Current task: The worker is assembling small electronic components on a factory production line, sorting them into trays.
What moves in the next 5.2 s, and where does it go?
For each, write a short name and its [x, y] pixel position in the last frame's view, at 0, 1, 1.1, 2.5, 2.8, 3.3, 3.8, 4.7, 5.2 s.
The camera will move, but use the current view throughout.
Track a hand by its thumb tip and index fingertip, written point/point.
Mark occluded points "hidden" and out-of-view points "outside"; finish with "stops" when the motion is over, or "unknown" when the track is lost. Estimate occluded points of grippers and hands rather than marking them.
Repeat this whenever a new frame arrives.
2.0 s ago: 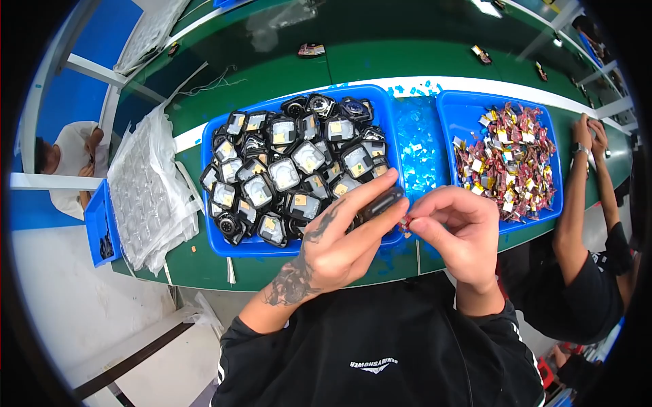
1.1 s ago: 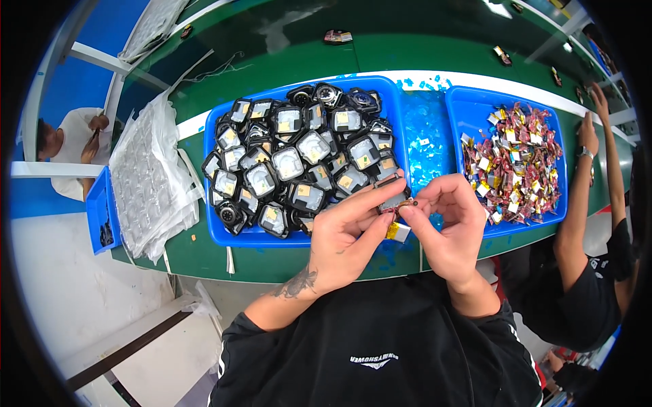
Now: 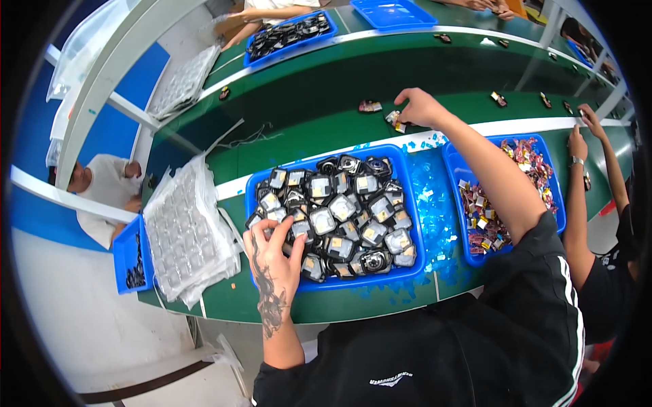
black watch case with circuit board: [395, 120] [453, 116] stops
black watch case: hidden [392, 227] [397, 228] [418, 230] [399, 220] [414, 236] [395, 217] [408, 228] [398, 214]
red circuit board with battery: hidden [521, 183] [520, 184] [441, 236] [448, 232] [422, 238] [411, 223] [412, 235] [407, 234]
left hand: [301, 236]/[288, 216] [383, 228]/[381, 208] [396, 227]/[396, 206] [427, 242]/[432, 229] [399, 230]/[397, 201] [421, 263]/[413, 217] [384, 228]/[383, 200] [395, 244]/[397, 214] [387, 231]/[378, 198]
right hand: [398, 119]/[398, 104] [518, 191]/[521, 185] [524, 190]/[527, 183] [442, 237]/[440, 226] [454, 230]/[456, 219] [422, 241]/[423, 235] [421, 230]/[419, 221] [412, 236]/[426, 229] [415, 237]/[414, 226]

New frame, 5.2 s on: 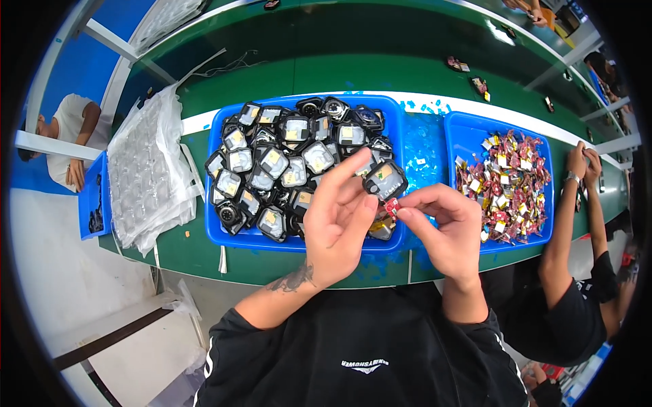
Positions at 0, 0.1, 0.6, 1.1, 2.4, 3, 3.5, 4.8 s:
black watch case: [385, 181] [384, 182] [380, 219] [382, 203] [377, 57] [446, 68] stops
red circuit board with battery: [391, 208] [399, 214] [398, 231] [390, 214] [377, 54] [447, 66] stops
black watch case: hidden hidden hidden hidden [230, 209] [276, 225] [394, 242] [435, 208]
left hand: [369, 200]/[366, 158] [369, 215]/[392, 191] [378, 239]/[379, 224] [382, 226]/[387, 196] [239, 219]/[221, 197] [272, 238]/[269, 239] [376, 260]/[388, 224] [464, 252]/[465, 214]
right hand: [400, 213]/[401, 200] [408, 212]/[410, 200] [406, 217]/[411, 224] [396, 215]/[410, 196] [380, 57]/[387, 43] [325, 190]/[312, 169] [405, 242]/[405, 234] [507, 195]/[505, 178]

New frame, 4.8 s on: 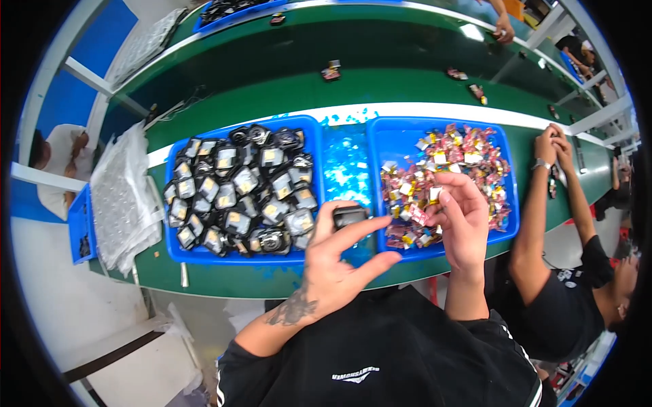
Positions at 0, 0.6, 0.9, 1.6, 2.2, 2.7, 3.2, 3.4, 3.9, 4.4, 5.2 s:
black watch case: [349, 217] [326, 223] [329, 226] [324, 220] [321, 216] [325, 217] [322, 218] [317, 217] [328, 222] [334, 203] [340, 209]
red circuit board with battery: [434, 201] [370, 224] [365, 231] [360, 228] [360, 222] [365, 223] [361, 224] [356, 223] [357, 232] [347, 218] [338, 225]
left hand: [390, 258]/[383, 219] [350, 240]/[349, 227] [335, 247]/[335, 236] [321, 248]/[321, 238] [319, 241]/[316, 232] [326, 246]/[326, 234] [321, 242]/[320, 232] [317, 241]/[316, 233] [323, 251]/[331, 241] [298, 227]/[287, 179] [299, 238]/[301, 199]
right hand: [442, 193]/[439, 174] [373, 226]/[369, 213] [348, 233]/[348, 222] [326, 228]/[331, 224] [348, 208]/[348, 209] [332, 225]/[338, 219] [325, 230]/[332, 223] [328, 238]/[328, 236] [332, 236]/[320, 225] [320, 230]/[311, 215] [307, 226]/[307, 225]

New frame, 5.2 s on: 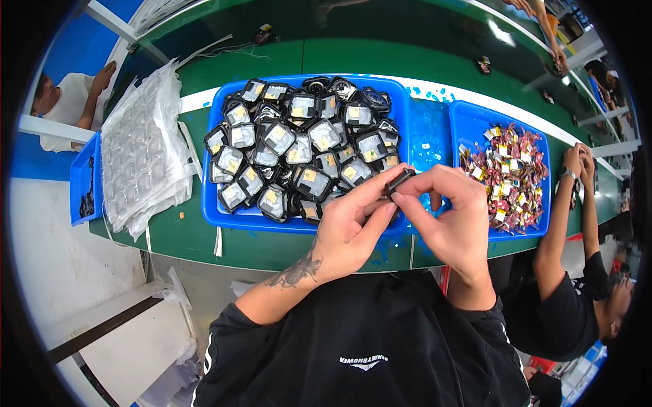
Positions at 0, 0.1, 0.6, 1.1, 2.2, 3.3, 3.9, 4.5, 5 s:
black watch case: [400, 183] [402, 187] [388, 167] [379, 203] [383, 188] [462, 55] stops
red circuit board with battery: [395, 198] [395, 200] [404, 196] [403, 220] [387, 195] [404, 53] stops
black watch case: hidden hidden hidden hidden hidden [355, 89] [330, 175] [343, 184] [361, 194]
left hand: [390, 206]/[397, 165] [389, 210]/[399, 168] [384, 198]/[397, 166] [386, 231]/[393, 217] [381, 208]/[363, 168] [145, 259]/[116, 227] [324, 162]/[340, 159] [350, 181]/[348, 159] [364, 195]/[377, 187]
right hand: [405, 195]/[410, 193] [408, 197]/[419, 196] [417, 207]/[418, 183] [421, 222]/[425, 216] [395, 199]/[408, 177] [356, 102]/[358, 82] [474, 158]/[483, 150] [499, 159]/[502, 151] [529, 149]/[531, 147]

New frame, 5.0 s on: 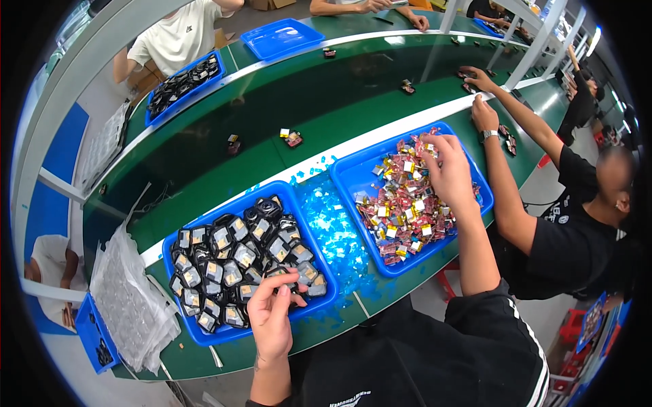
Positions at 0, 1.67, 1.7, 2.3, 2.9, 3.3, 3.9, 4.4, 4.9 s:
black watch case: [283, 288] [301, 262] [304, 263] [296, 258] [299, 261] [298, 265] [287, 261] [293, 288] [305, 301]
red circuit board with battery: [428, 150] [338, 269] [340, 271] [311, 280] [304, 278] [304, 281] [307, 279] [316, 295] [326, 302]
left hand: [286, 287]/[293, 277] [329, 273]/[329, 265] [331, 274]/[331, 267] [301, 271]/[286, 238] [304, 282]/[291, 245] [306, 285]/[294, 249] [292, 280]/[293, 255] [306, 299]/[303, 289] [312, 312]/[312, 303]
right hand: [426, 152]/[426, 148] [352, 238]/[341, 233] [351, 243]/[338, 236] [315, 270]/[301, 257] [309, 272]/[305, 269] [304, 275]/[309, 272] [320, 279]/[313, 261] [327, 280]/[321, 274] [326, 294]/[325, 291]

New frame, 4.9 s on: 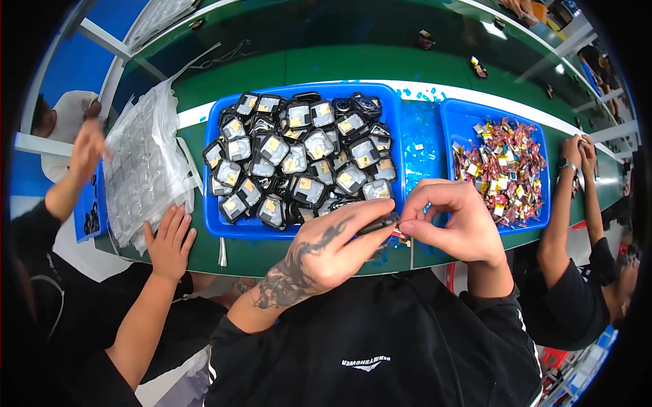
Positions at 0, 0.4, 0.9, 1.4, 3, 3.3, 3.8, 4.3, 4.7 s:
black watch case: [378, 224] [384, 236] [374, 219] [370, 219] [246, 287] [265, 289] [299, 277] [292, 280] [290, 280]
red circuit board with battery: [400, 234] [398, 240] [396, 226] [385, 221] [251, 292] [272, 293] [323, 289] [310, 290] [309, 291]
clear plastic container of small parts: hidden hidden hidden hidden hidden [291, 157] [317, 161] stops
left hand: [376, 239]/[388, 229] [376, 250]/[385, 236] [385, 234]/[388, 227] [375, 228]/[382, 209] [257, 296]/[250, 281] [279, 298]/[273, 281] [328, 291]/[324, 278] [315, 294]/[311, 279] [316, 293]/[312, 278]
right hand: [405, 226]/[405, 222] [398, 229]/[400, 227] [407, 223]/[403, 218] [390, 219]/[400, 193] unknown

